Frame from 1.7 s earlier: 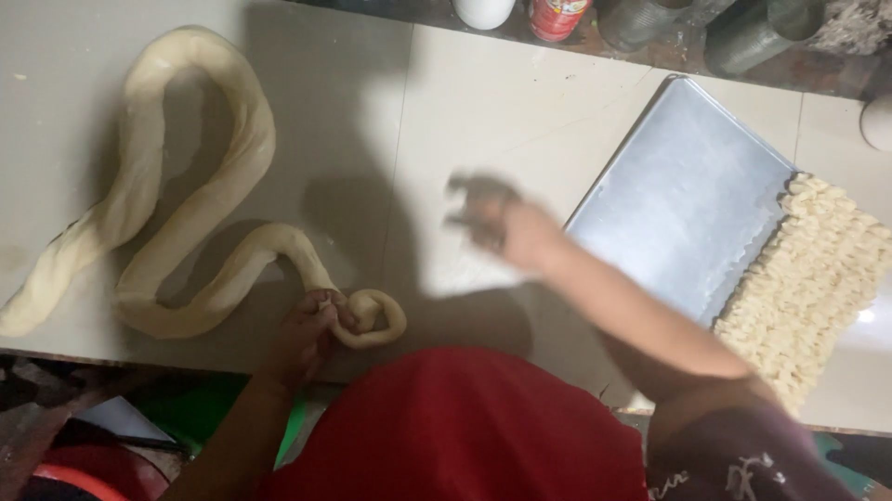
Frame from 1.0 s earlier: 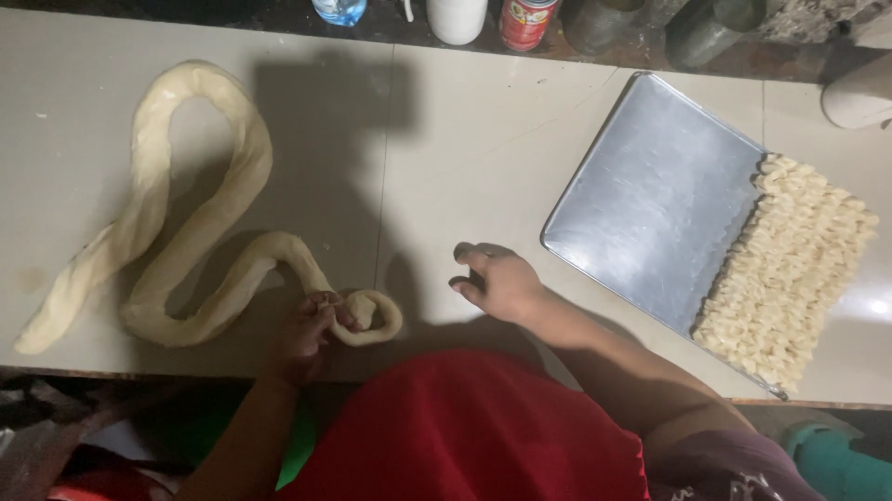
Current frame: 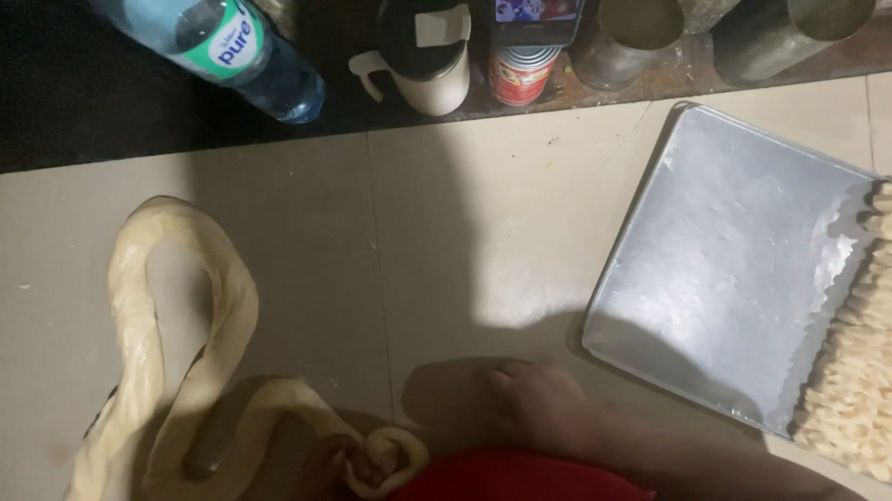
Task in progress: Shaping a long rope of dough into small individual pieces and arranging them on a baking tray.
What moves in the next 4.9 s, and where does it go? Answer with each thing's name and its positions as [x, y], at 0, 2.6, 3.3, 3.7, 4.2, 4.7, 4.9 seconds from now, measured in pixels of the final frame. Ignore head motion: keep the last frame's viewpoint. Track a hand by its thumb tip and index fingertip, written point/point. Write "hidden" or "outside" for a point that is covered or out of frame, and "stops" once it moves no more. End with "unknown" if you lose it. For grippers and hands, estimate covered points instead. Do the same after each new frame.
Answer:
left hand: [334, 462]/[353, 444] [343, 446]/[363, 438] [347, 452]/[356, 433] [347, 452]/[359, 437] [342, 456]/[356, 440] [344, 452]/[358, 438] [345, 449]/[357, 435]
right hand: [489, 414]/[487, 378] [764, 137]/outside [474, 116]/[513, 20] [474, 121]/[504, 20] [485, 133]/[521, 37] [494, 132]/[531, 34] [494, 142]/[525, 45]

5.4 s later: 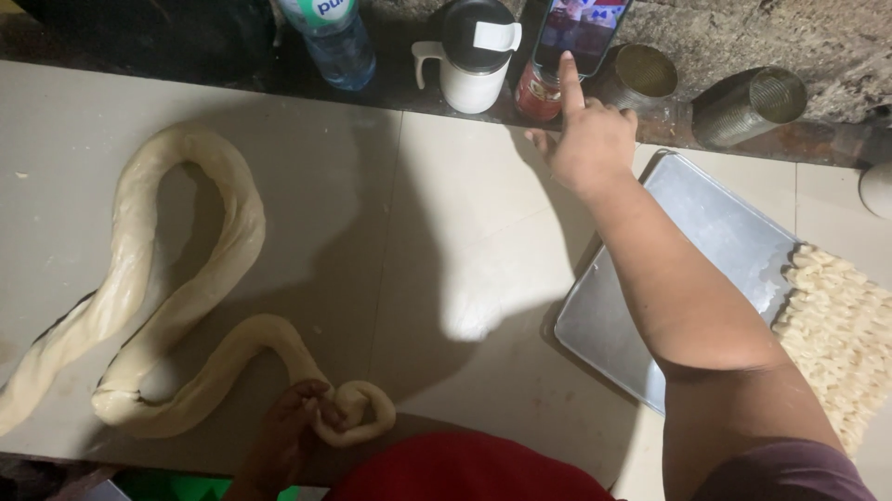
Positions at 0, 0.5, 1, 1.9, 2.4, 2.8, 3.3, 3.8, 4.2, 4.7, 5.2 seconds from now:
right hand: [529, 132]/[569, 56] [541, 132]/[579, 56] [545, 129]/[583, 53] [561, 138]/[594, 64] [572, 120]/[606, 40] [560, 140]/[586, 64] [568, 128]/[599, 45] [563, 141]/[589, 67] [566, 130]/[594, 49] [569, 137]/[599, 66] [567, 140]/[596, 83]

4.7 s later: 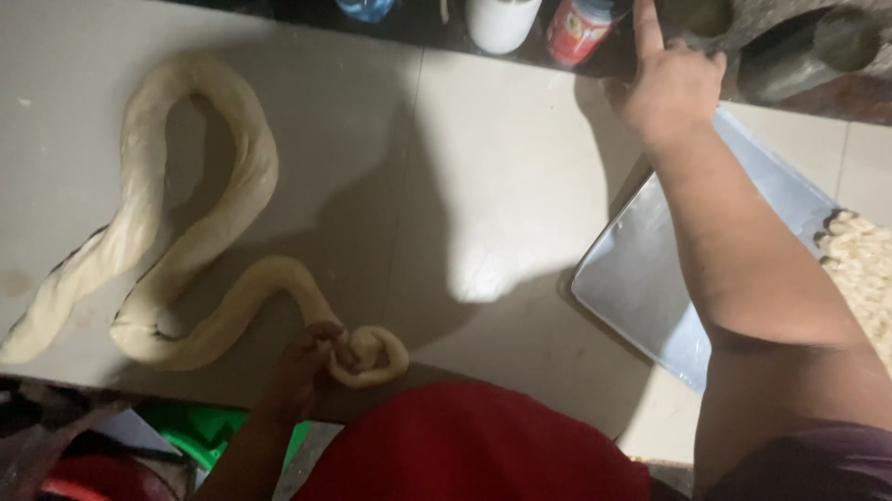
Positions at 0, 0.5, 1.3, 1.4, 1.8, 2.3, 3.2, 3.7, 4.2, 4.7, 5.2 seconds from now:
right hand: [604, 82]/outside [602, 85]/[640, 20] [605, 88]/[644, 5] [605, 84]/[642, 5] [612, 72]/[653, 5] [603, 83]/[639, 1] [613, 77]/outside [618, 69]/[652, 4] [608, 82]/outside [616, 73]/[656, 3] [613, 77]/outside

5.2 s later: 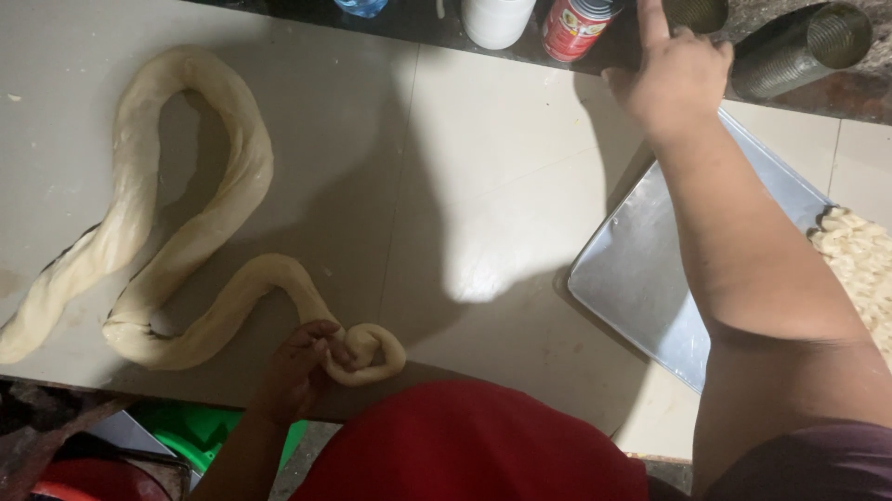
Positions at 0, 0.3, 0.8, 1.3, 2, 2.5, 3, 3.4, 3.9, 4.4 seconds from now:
long rope of dough: [224, 216] [224, 215] [224, 215] [224, 214] [224, 214] [223, 214] [224, 213] [225, 215] [204, 254] [211, 244]
left hand: [323, 342]/[337, 332] [324, 344]/[335, 331] [323, 344]/[338, 331] [323, 342]/[336, 332] [323, 343]/[336, 330] [324, 344]/[336, 331] [322, 342]/[335, 331] [325, 344]/[336, 331] [453, 466]/[475, 389] [308, 301]/[294, 257]
right hand: [608, 75]/outside [603, 78]/outside [614, 65]/[658, 4] [596, 81]/outside [595, 77]/outside [589, 76]/outside [583, 71]/outside [555, 72]/outside [506, 358]/[510, 302] [397, 407]/[405, 347]

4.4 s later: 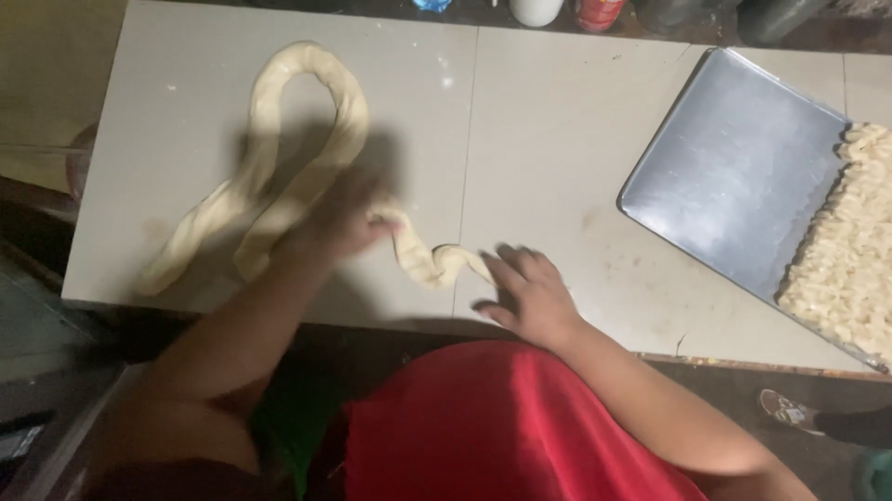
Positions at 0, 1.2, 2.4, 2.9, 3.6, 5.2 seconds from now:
long rope of dough: [328, 167] [307, 183] [319, 169] [319, 168] [333, 162] [328, 159]
left hand: [396, 229]/[386, 186] [424, 321]/[430, 272] [471, 323]/[488, 285] [523, 250]/[536, 216] [512, 268]/[529, 254] [501, 277]/[521, 266]
right hand: [479, 313]/[483, 257] [452, 336]/[455, 286] [523, 341]/[527, 289] [544, 243]/[548, 201] [611, 70]/[623, 34] [620, 3]/outside

